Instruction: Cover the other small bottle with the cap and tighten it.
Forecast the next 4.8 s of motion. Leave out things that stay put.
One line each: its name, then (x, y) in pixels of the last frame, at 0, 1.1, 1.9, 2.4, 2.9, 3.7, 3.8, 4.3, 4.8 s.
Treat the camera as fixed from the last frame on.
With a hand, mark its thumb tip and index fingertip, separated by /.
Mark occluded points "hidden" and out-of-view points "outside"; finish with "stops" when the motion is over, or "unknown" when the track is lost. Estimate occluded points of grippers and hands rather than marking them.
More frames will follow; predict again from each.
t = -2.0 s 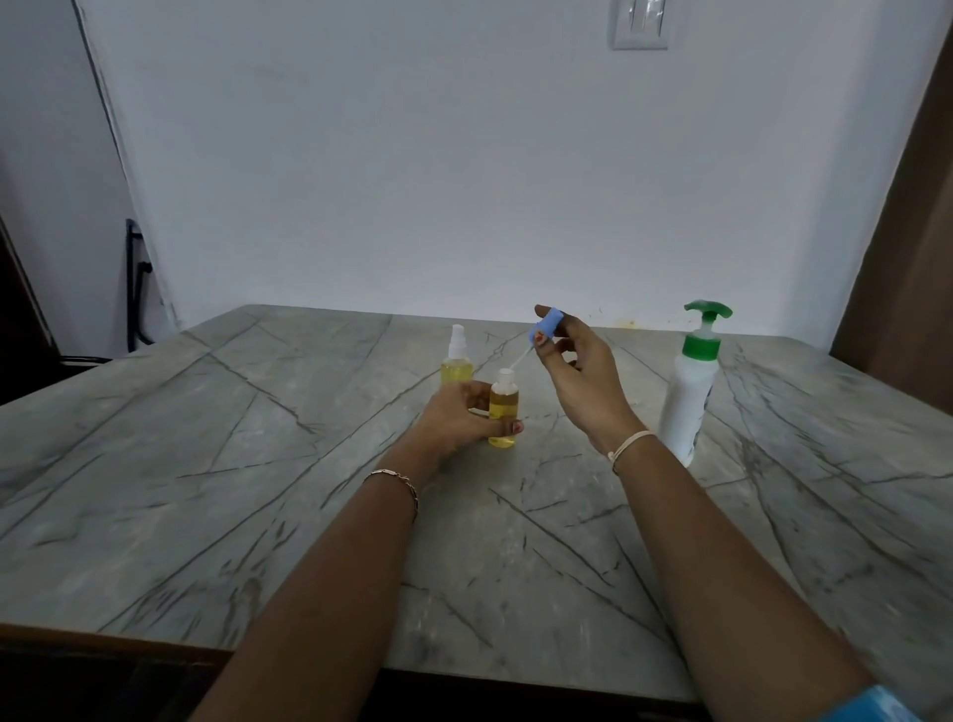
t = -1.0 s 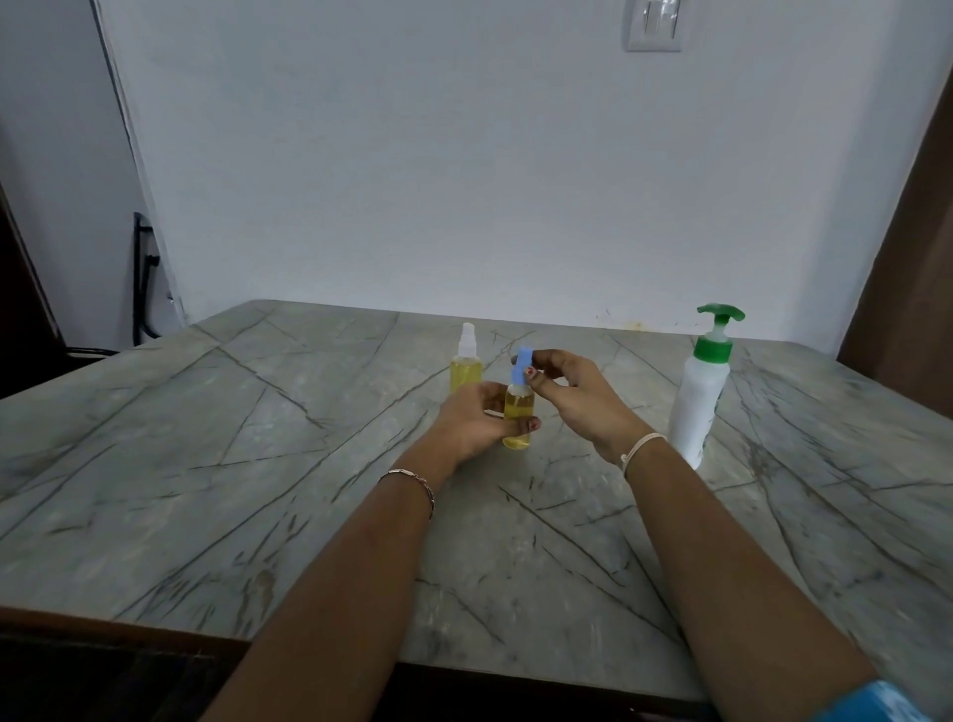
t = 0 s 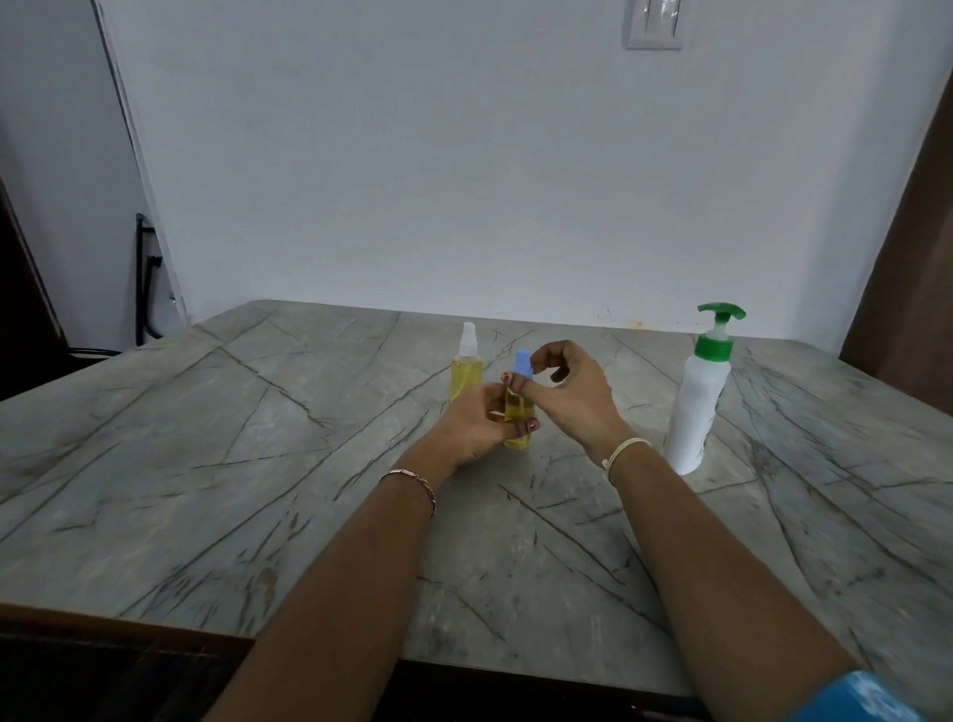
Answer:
right hand: (505, 367)/(529, 357) (517, 374)/(522, 353) (530, 357)/(526, 348) (518, 373)/(513, 357) stops

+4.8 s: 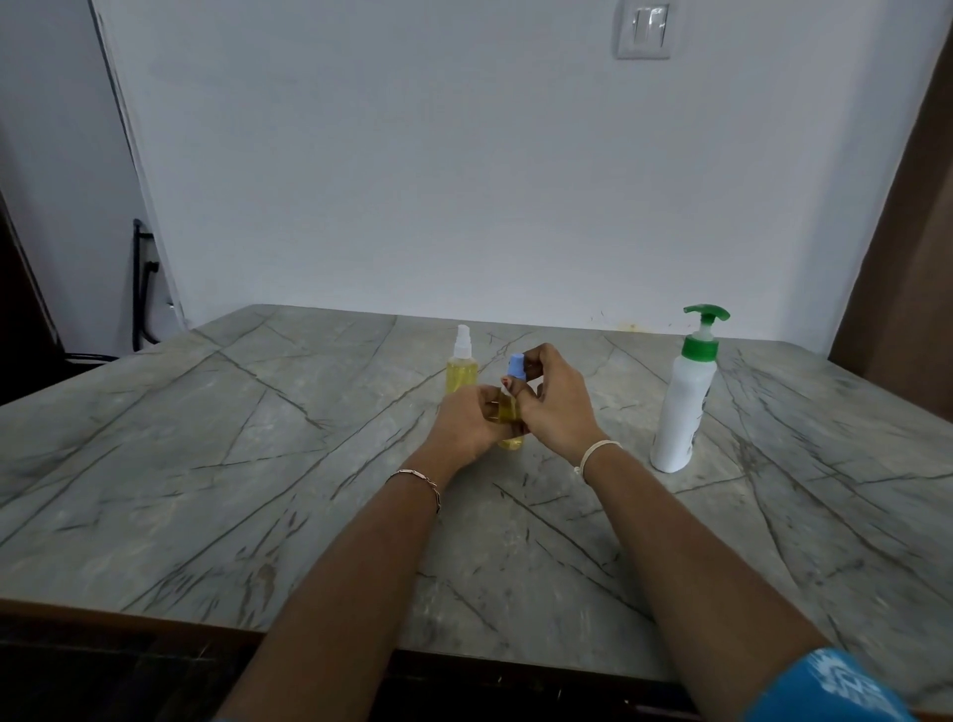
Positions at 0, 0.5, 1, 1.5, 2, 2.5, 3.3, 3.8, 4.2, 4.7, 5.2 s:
blue spray cap: (515, 372) (517, 371) (516, 372) (523, 363) (521, 349) stops
small clear bottle of yellow liquid: (509, 418) (510, 418) (512, 419) (520, 406) (516, 390) stops
white Dettol bottle with green pump: (683, 403) (683, 403) (683, 403) (683, 403) (683, 403) (683, 403) (683, 403) (683, 403) (683, 403) (680, 402) (646, 392)
left hand: (527, 426)/(515, 404) (534, 427)/(516, 402) (527, 431)/(502, 397) (453, 413)/(437, 397) (474, 401)/(443, 374) (474, 401)/(441, 373) (517, 448)/(501, 426) (536, 468)/(523, 447) (546, 466)/(533, 445) (527, 435)/(530, 435) (522, 443)/(521, 434)
right hand: (504, 377)/(519, 362) (506, 380)/(518, 360) (500, 411)/(521, 390) (506, 408)/(523, 385) (505, 390)/(521, 370) (499, 389)/(518, 372) (563, 432)/(576, 426) (661, 457)/(658, 457) (671, 450)/(744, 416) (663, 438)/(697, 389) (615, 419)/(665, 390)

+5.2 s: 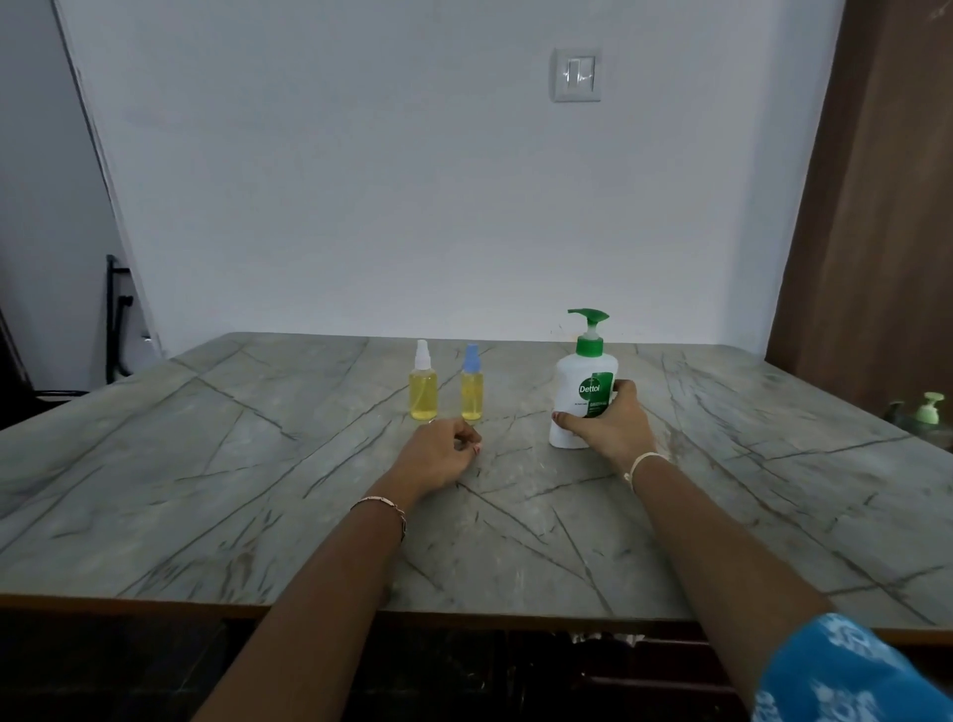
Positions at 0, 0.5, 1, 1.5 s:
white Dettol bottle with green pump: (584, 392) (561, 374) (553, 371) (550, 373)
right hand: (557, 416)/(601, 389) (532, 394)/(577, 375) (523, 394)/(565, 373) (521, 400)/(562, 378)

